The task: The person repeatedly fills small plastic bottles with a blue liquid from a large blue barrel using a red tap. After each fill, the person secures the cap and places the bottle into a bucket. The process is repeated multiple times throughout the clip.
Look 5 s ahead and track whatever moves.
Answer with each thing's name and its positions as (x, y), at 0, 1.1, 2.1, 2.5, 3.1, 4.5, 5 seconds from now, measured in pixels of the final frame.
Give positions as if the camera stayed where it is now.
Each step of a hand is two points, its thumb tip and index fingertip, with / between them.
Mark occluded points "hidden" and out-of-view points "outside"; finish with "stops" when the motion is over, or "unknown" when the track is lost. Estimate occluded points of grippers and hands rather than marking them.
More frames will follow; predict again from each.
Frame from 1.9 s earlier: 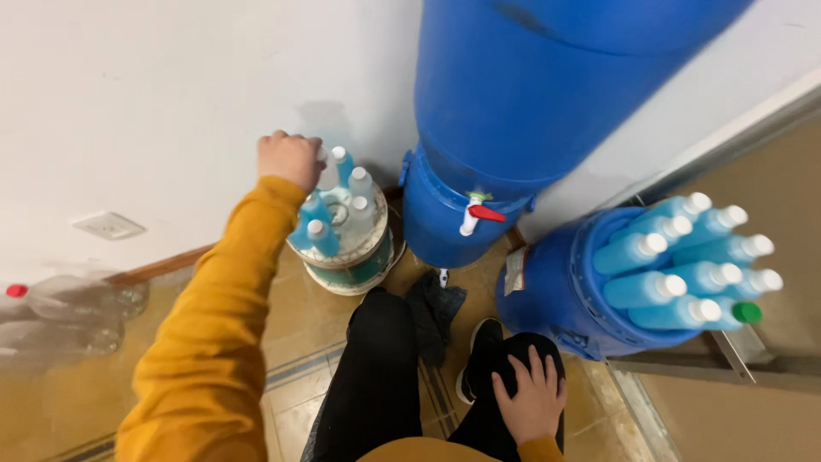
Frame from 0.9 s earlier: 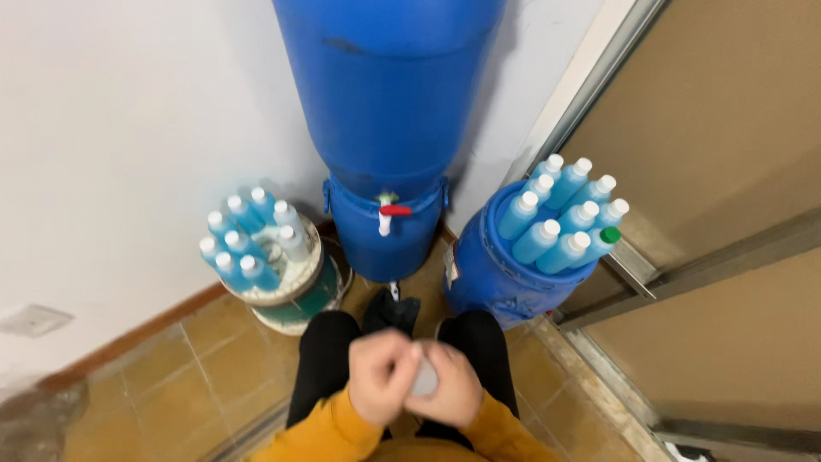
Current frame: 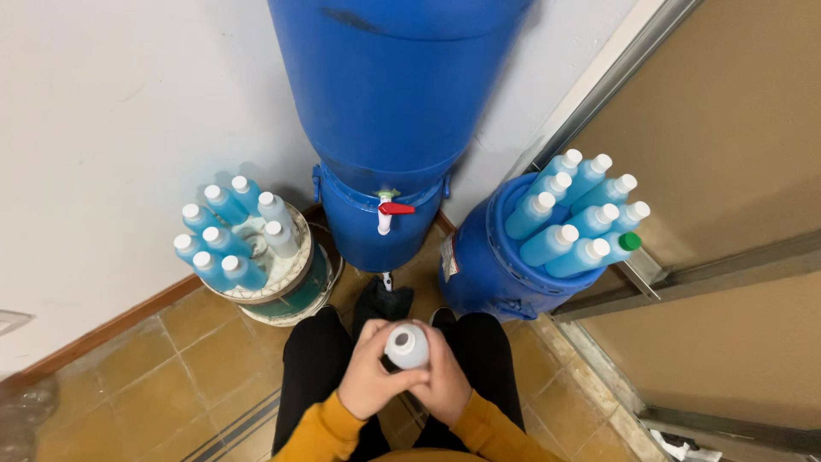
small plastic bottle: (407, 348) (379, 245) stops
left hand: (414, 362)/(401, 318) (399, 252)/(375, 236) stops
right hand: (399, 367)/(418, 321) (373, 212)/(395, 225) (375, 205)/(388, 236) (375, 205)/(389, 238) (376, 205)/(389, 238) (372, 235)/(393, 208) (379, 225)/(392, 202)

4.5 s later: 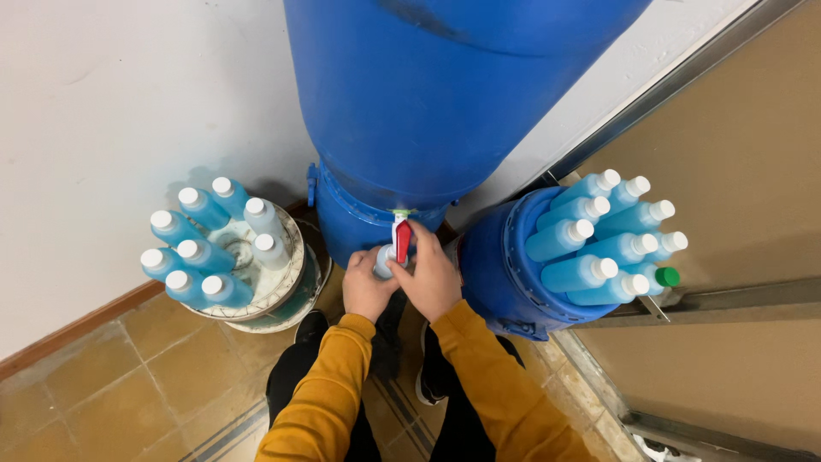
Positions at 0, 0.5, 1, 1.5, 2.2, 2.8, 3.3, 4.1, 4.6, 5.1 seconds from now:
red tap handle: (403, 240) (404, 237) (403, 237) (404, 236) (404, 236) (404, 236) (404, 238) (408, 237) (412, 233) (419, 231)
right hand: (388, 263)/(412, 231) (396, 251)/(408, 222) (396, 252)/(410, 224) (395, 252)/(411, 225) (395, 252)/(410, 227) (397, 252)/(410, 227) (396, 246)/(410, 230) (411, 251)/(417, 237) (422, 247)/(413, 224) (455, 318)/(468, 281)

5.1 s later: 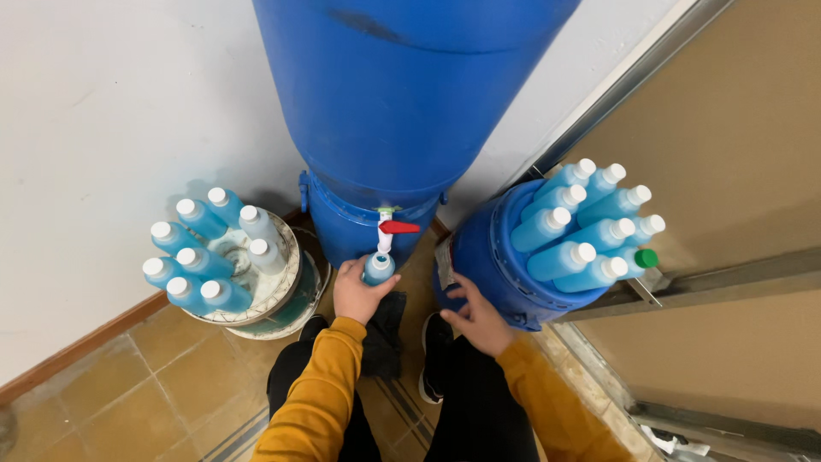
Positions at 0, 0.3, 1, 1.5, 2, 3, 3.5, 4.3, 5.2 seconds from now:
small plastic bottle: (378, 269) (391, 306) (479, 451) outside outside (338, 428) (203, 238) hidden (223, 240)
small plastic bottle: (266, 255) (266, 255) (266, 255) (266, 255) (266, 255) (266, 255) (266, 255) (266, 255) outside
white bottle cap: hidden hidden outside outside outside (314, 391) (199, 212) hidden (209, 228)
left hand: (399, 280)/(372, 259) (412, 321)/(387, 289) outside/(515, 425) outside/(534, 439) outside/(478, 418) (345, 413)/(307, 387) (224, 217)/(193, 221) (243, 236)/(228, 222) outside
right hand: (443, 311)/(455, 275) (439, 355)/(448, 310) (421, 453)/(453, 373) outside/(459, 424) outside/(443, 453) (386, 449)/(394, 369) (469, 382)/(485, 346) (470, 373)/(484, 346) outside

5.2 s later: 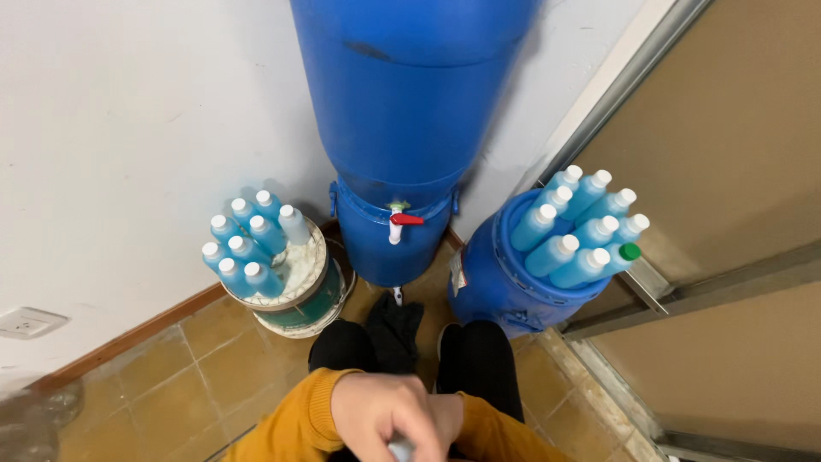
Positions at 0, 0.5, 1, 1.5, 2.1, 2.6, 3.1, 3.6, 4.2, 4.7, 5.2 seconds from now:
small plastic bottle: (402, 450) (419, 384) (424, 383) (408, 344) (397, 265) stops
red tap handle: (407, 219) (407, 219) (407, 219) (407, 219) (406, 227) (400, 235) stops
left hand: outside/(431, 450) (437, 341)/(421, 357) (429, 368)/(449, 344) (427, 357)/(411, 328) (409, 274)/(389, 257) (410, 269)/(389, 252) stops
right hand: (413, 457)/(393, 431) (399, 411)/(401, 365) (407, 412)/(410, 357) (406, 372)/(426, 313) (397, 232)/(414, 227) (390, 223)/(404, 255) (478, 373)/(493, 343) (473, 362)/(489, 332) stops

